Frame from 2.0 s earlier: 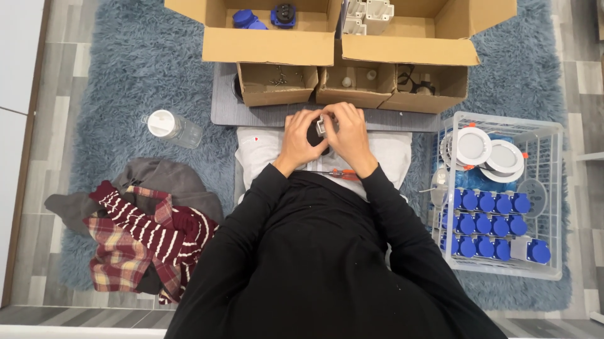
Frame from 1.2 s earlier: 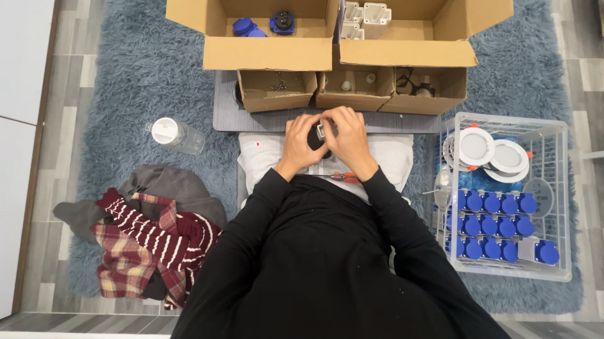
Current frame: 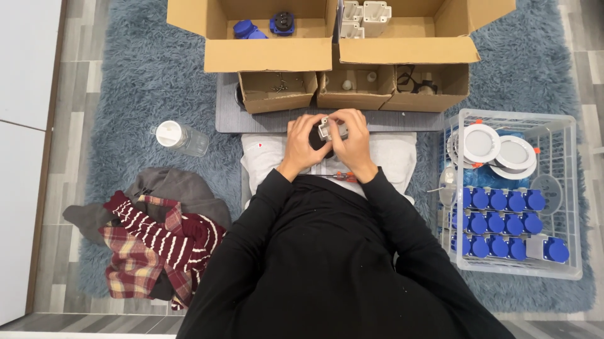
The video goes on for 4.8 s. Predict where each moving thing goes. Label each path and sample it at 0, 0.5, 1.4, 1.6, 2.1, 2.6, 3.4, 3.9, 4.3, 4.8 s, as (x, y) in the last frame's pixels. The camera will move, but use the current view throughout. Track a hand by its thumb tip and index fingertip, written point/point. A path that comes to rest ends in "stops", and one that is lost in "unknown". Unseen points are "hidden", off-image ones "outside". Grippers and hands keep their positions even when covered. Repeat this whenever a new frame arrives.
right hand: (330, 119)/(328, 117) (334, 122)/(334, 119) (349, 124)/(349, 119) (339, 126)/(338, 119) (327, 116)/(324, 114) stops

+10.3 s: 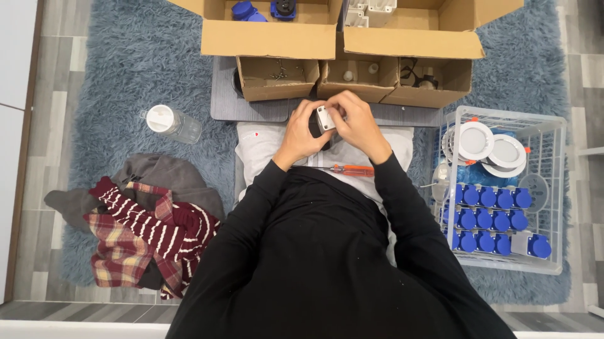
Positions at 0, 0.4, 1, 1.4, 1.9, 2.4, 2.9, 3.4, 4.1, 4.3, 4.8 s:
right hand: (330, 110)/(327, 107) (339, 120)/(335, 121) (340, 119)/(335, 120) (341, 118)/(335, 118) (341, 119)/(336, 119) (341, 119)/(336, 119) (339, 119)/(335, 119) (340, 119)/(335, 119) (339, 119)/(335, 119) (339, 118)/(336, 118) (344, 119)/(340, 117)

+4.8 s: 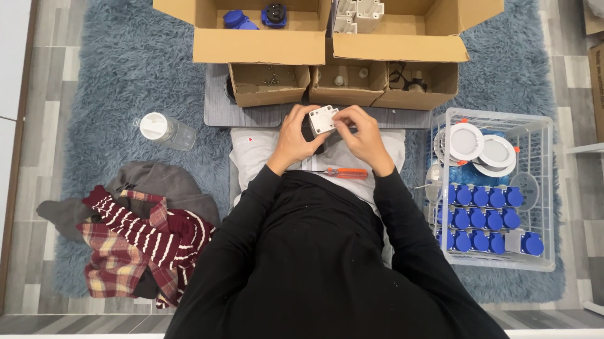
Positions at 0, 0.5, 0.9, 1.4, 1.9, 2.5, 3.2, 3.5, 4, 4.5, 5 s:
white plastic socket housing: (322, 121) (319, 127) (313, 124) (331, 136) (327, 137) (326, 138) (328, 135) (324, 139) (332, 140) stops
left hand: (328, 137)/(319, 108) (322, 138)/(310, 105) (301, 117)/(309, 105) (330, 154)/(328, 124) (326, 150)/(325, 120) (324, 146)/(326, 122) (328, 154)/(324, 118) (311, 132)/(327, 127) (330, 163)/(327, 120) (327, 160)/(325, 123) (325, 156)/(323, 118)
right hand: (336, 122)/(333, 121) (349, 115)/(343, 113) (346, 118)/(343, 116) (338, 141)/(335, 122) (331, 156)/(337, 115) (331, 154)/(334, 119) (334, 150)/(338, 116) (333, 155)/(330, 132) (336, 149)/(337, 119) (332, 156)/(334, 124) (333, 155)/(335, 124)

